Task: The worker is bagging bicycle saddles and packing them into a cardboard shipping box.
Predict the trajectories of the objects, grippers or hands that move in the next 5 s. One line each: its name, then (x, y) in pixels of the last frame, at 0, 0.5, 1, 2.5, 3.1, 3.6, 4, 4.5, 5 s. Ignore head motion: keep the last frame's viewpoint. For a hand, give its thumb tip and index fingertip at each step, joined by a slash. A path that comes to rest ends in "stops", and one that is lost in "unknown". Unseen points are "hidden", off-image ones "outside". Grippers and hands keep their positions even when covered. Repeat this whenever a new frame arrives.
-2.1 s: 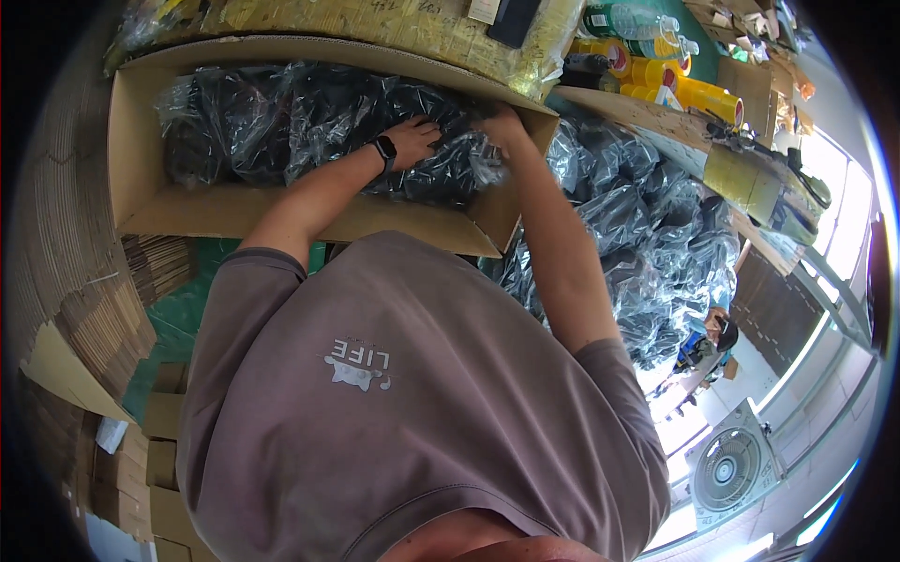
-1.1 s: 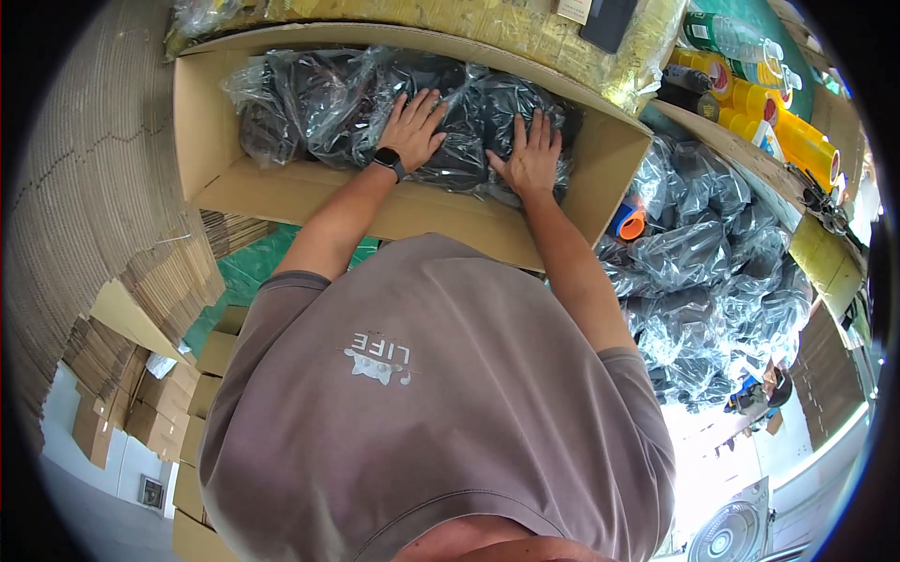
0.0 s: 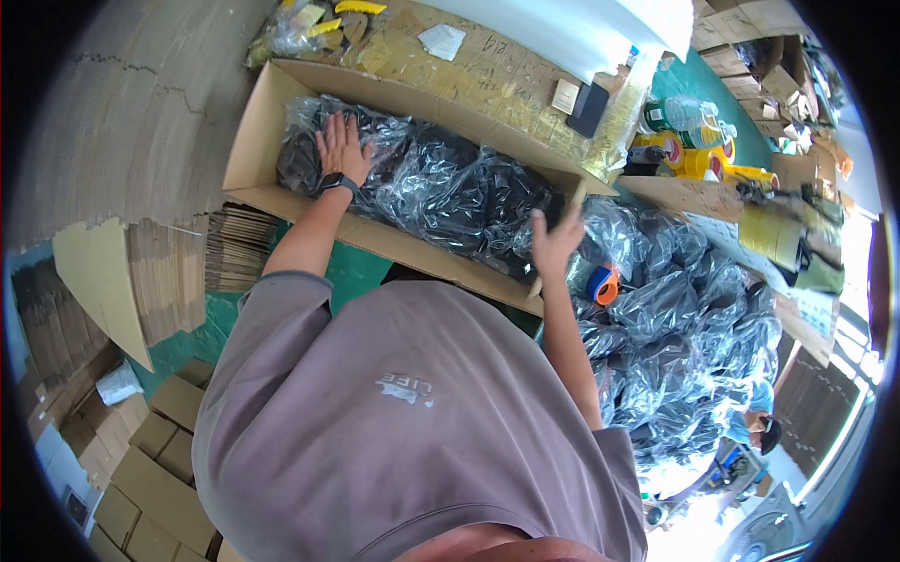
long cardboard shipping box: (415, 183) (417, 177) (418, 175) (434, 178) stops
orange and blue tape dispenser: (603, 287) (603, 287) (603, 287) (610, 279) (589, 259) (495, 201) (454, 203) stops
bagged black saddle: hidden (601, 237) (601, 237) (601, 237) (601, 237) (601, 237) (595, 238) (591, 246) (722, 421)
left hand: (368, 143)/(352, 116) (300, 140)/(273, 136) (282, 226)/(307, 171) (390, 164)/(383, 128) (395, 170)/(404, 120) (398, 169)/(408, 119) (393, 167)/(404, 117) stops
right hand: (534, 215)/(581, 206) (498, 232)/(532, 211) (484, 291)/(502, 256) (607, 292)/(619, 294) (578, 273)/(595, 266) (469, 221)/(472, 206) (596, 256)/(623, 264) (624, 264)/(622, 268) (700, 418)/(698, 431)

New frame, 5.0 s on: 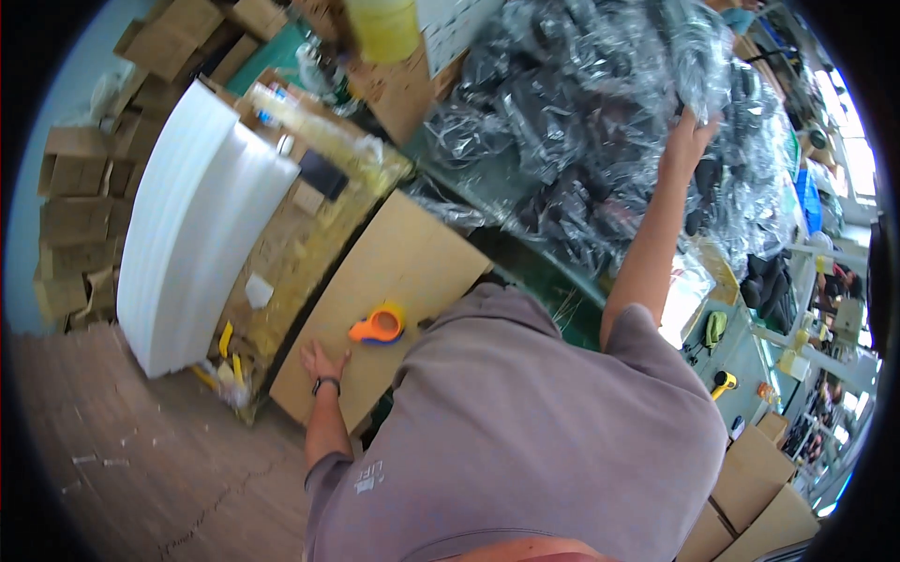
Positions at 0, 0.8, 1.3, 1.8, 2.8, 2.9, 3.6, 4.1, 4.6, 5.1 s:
clear plastic bag: hidden hidden hidden hidden (551, 324) (545, 320) (529, 310) (529, 310) (513, 276) (496, 242)
bagged black saddle: (464, 133) (431, 164) (562, 60) hidden hidden hidden hidden hidden hidden hidden
left hand: (348, 357)/(310, 340) (351, 360)/(311, 341) (350, 364)/(310, 346) (348, 364)/(308, 346) (351, 358)/(314, 343) (353, 358)/(316, 344) (335, 360)/(306, 354) (311, 367)/(298, 356) (474, 304)/(455, 303) (338, 371)/(314, 367)
right hand: (680, 105)/(701, 107) (463, 172)/(451, 136) (570, 108)/(601, 79) (499, 147)/(489, 125) (543, 307)/(545, 309) (537, 301)/(538, 303) (531, 282)/(535, 282) (524, 203)/(527, 200) (463, 185)/(466, 177) (503, 221)/(494, 222)

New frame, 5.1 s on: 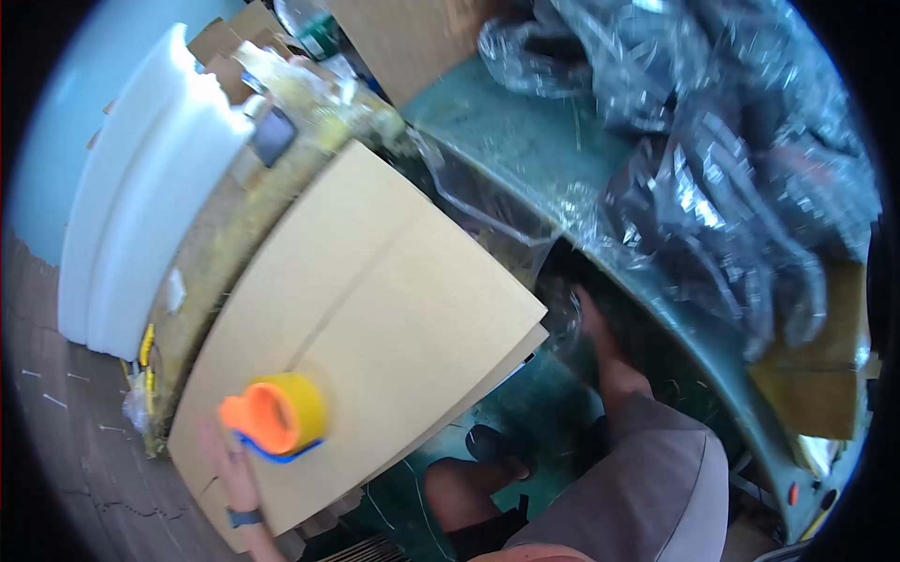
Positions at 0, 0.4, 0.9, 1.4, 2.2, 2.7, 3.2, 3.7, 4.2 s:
black bicycle saddle: hidden (614, 545) outside hidden hidden hidden hidden hidden hidden
clear plastic bag: (558, 312) (565, 545) outside hidden hidden hidden (48, 252) (609, 462) hidden
right hand: (573, 284)/(559, 286) (635, 502)/(597, 530) unknown

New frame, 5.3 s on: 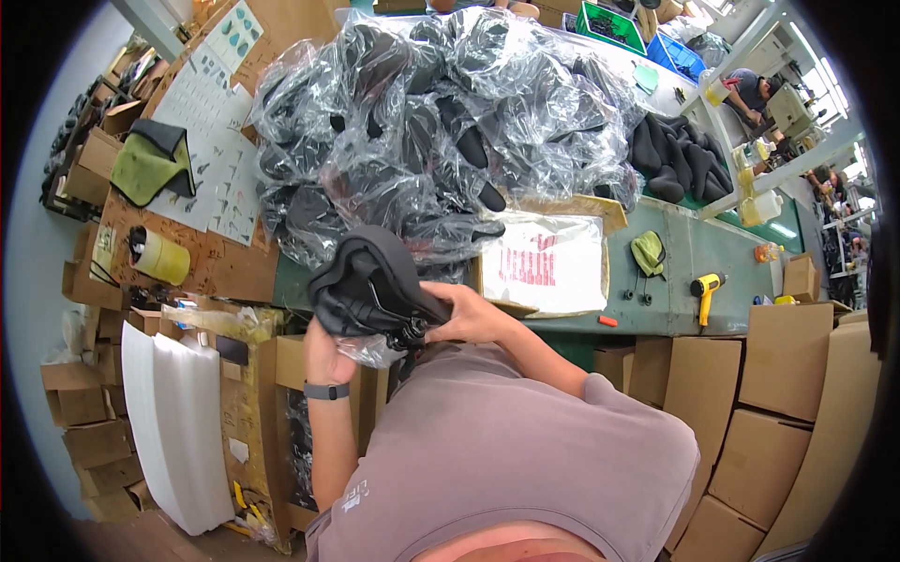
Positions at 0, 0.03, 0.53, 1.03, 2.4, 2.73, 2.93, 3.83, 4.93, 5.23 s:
long cardboard shipping box: (312, 436) (312, 436) (312, 436) (312, 436) (312, 436) (312, 436) (312, 436) (312, 436) (325, 447) (322, 459)
orange and blue tape dispenser: outside outside outside outside (429, 431) (411, 526) (362, 532) (273, 540) (241, 511) (235, 493)
black bicycle saddle: (377, 288) (382, 283) (481, 145) hidden hidden hidden hidden hidden hidden hidden
clear plastic bag: (368, 348) (365, 338) (462, 178) hidden hidden hidden hidden hidden hidden hidden
left hand: (324, 297)/(342, 283) (322, 291)/(337, 278) (429, 313)/(412, 292) (429, 424)/(416, 417) (488, 453)/(490, 455) (487, 447)/(489, 451) (424, 487)/(422, 483) (271, 518)/(272, 519) (351, 484)/(326, 479) (344, 487)/(322, 481)
right hand: (426, 340)/(404, 287) (434, 331)/(412, 276) (479, 195)/(505, 155) (488, 198)/(488, 153) (442, 374)/(439, 366) (419, 472)/(422, 472) (359, 484)/(369, 492) (283, 484)/(285, 487) (251, 447)/(252, 453) (249, 423)/(248, 426)

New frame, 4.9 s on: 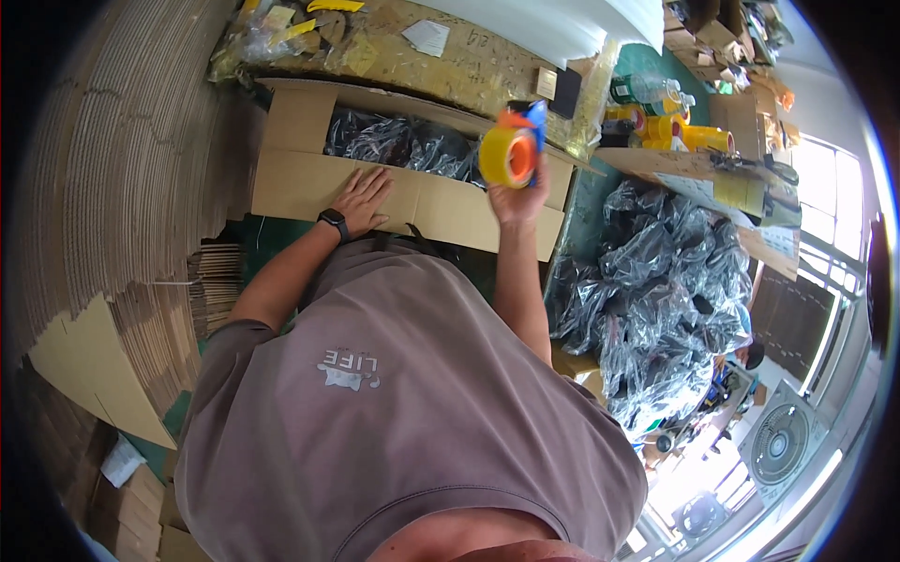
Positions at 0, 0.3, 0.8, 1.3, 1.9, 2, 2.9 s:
long cardboard shipping box: (415, 166) (415, 173) (422, 176) (425, 176) (425, 176) (425, 176) (415, 184)
orange and blue tape dispenser: (513, 148) (518, 137) (503, 182) (507, 182) (503, 186) (507, 188) (502, 182)
left hand: (384, 217)/(393, 181) (385, 211)/(397, 180) (410, 165)/(432, 110) (512, 169)/(509, 150) (502, 146)/(498, 152) (502, 145)/(499, 151) (415, 190)/(440, 141)
right hand: (541, 153)/(515, 134) (546, 141)/(532, 125) (522, 190)/(512, 173) (523, 190)/(514, 172) (520, 188)/(503, 179) (521, 191)/(505, 183) (524, 179)/(503, 171)

